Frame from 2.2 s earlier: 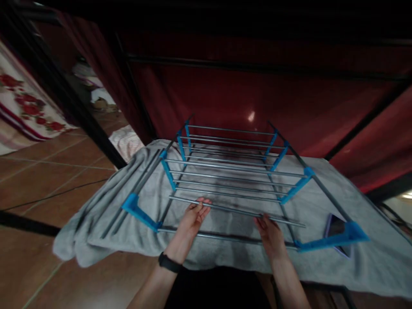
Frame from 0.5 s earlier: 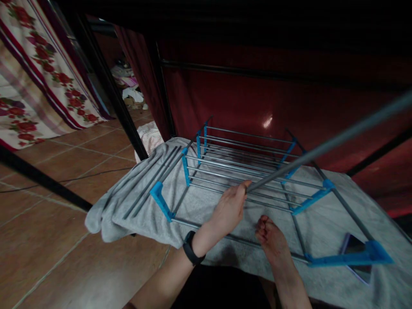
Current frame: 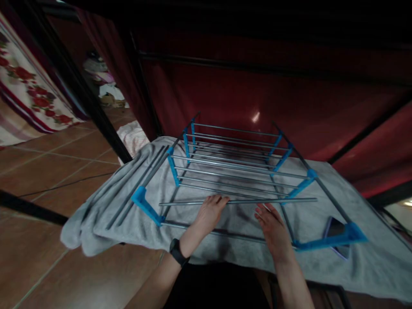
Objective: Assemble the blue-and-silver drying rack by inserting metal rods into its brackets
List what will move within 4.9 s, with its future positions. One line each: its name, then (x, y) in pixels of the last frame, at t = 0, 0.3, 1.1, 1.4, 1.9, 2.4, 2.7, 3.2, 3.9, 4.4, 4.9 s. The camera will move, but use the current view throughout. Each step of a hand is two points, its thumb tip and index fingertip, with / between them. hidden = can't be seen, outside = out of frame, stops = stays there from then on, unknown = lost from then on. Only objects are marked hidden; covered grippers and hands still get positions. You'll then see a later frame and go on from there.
silver metal rod: (237, 202) (232, 207) (233, 213) (234, 213) (229, 207) (228, 209) stops
left hand: (217, 208)/(231, 201) (216, 209)/(225, 205) (205, 213)/(207, 211) (198, 210)/(201, 209) (183, 200)/(182, 196) stops
right hand: (265, 213)/(267, 206) (268, 210)/(268, 208) (280, 217)/(283, 224) (281, 216)/(285, 219) (275, 218)/(280, 219) (277, 218)/(279, 219) (276, 219)/(281, 221) (276, 218)/(279, 221) (275, 217)/(279, 221) (274, 218)/(276, 219) (273, 217)/(275, 219)

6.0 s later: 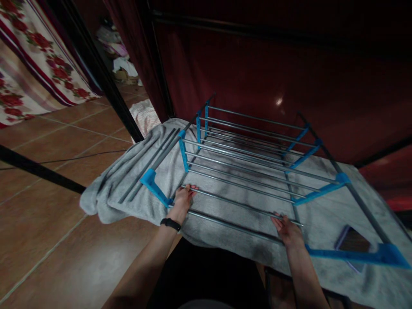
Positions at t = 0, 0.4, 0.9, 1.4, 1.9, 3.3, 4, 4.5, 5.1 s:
silver metal rod: (233, 203) (236, 201) (233, 199) (233, 199) (221, 177) (242, 202) (244, 209) (242, 208) (246, 200)
left hand: (190, 185)/(189, 186) (194, 184)/(192, 185) (212, 191)/(208, 189) (218, 190)/(214, 188) (238, 185)/(235, 180) (232, 202)/(233, 199) (225, 210)/(225, 207) (221, 209)/(221, 205) (218, 200)/(218, 198)
right hand: (282, 217)/(284, 217) (282, 217)/(285, 217) (281, 215)/(283, 216) (283, 220)/(285, 218) (268, 214)/(270, 211) (297, 212)/(292, 212) (289, 213)/(286, 216) (286, 216)/(290, 216) (284, 212)/(284, 215)

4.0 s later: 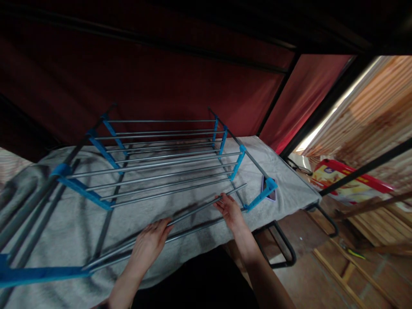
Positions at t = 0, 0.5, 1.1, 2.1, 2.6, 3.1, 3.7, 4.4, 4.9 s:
silver metal rod: (189, 214) (188, 214) (190, 203) (180, 213) (178, 213) (185, 212) (187, 208) (191, 203) (191, 202)
left hand: (171, 227)/(171, 223) (165, 229)/(167, 224) (157, 223)/(159, 220) (120, 225)/(121, 227) (121, 224)/(121, 227) (118, 228)/(122, 224) (121, 226)/(121, 225) unknown

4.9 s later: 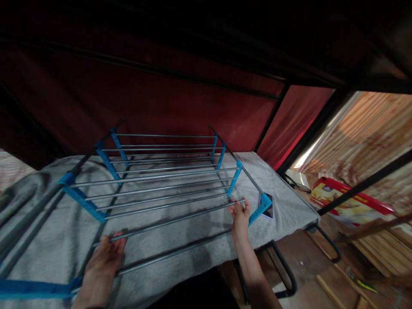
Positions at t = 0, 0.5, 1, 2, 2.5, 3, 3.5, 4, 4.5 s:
silver metal rod: (187, 216) (186, 220) (183, 224) (156, 206) (159, 178) (197, 184) (197, 205) (190, 214) (191, 217)
left hand: (113, 237)/(111, 238) (115, 240)/(114, 239) (115, 237)/(114, 238) (166, 209)/(167, 205) (164, 197)/(165, 182) (187, 200)/(194, 188) (186, 216)/(197, 204) (185, 222)/(192, 210) (146, 238)/(152, 234)
right hand: (238, 202)/(243, 200) (236, 205)/(241, 203) (229, 212)/(233, 213) (210, 218)/(210, 215) (207, 212)/(205, 210) (212, 206)/(211, 204) (219, 199)/(221, 196) (216, 200)/(218, 199) (221, 205)/(226, 208)

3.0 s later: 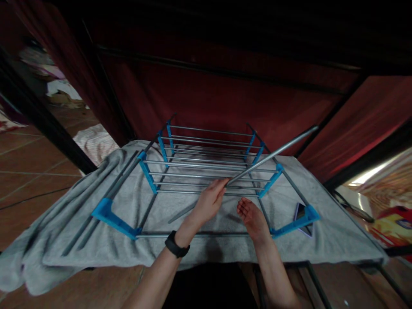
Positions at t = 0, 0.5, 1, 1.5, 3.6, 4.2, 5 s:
silver metal rod: (236, 178) (230, 198) (223, 204) (221, 207) (207, 213) stops
left hand: (225, 190)/(232, 180) (219, 205)/(230, 196) (216, 210)/(224, 202) (183, 214)/(188, 212) (158, 209)/(159, 209) (158, 208)/(158, 210) (158, 209)/(160, 207)
right hand: (245, 202)/(244, 200) (254, 197)/(255, 194) (250, 198)/(251, 198) (253, 204)/(257, 209) (262, 214)/(262, 215) (266, 218)/(264, 215) (265, 215)/(261, 211)

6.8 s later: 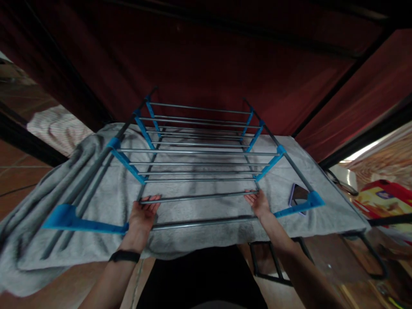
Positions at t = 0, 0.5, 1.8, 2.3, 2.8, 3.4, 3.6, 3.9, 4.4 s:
left hand: (139, 204)/(147, 199) (138, 204)/(145, 200) (137, 203)/(144, 199) (138, 201)/(139, 197) (139, 201)/(142, 198) (140, 200)/(142, 198) (140, 201)/(143, 196) stops

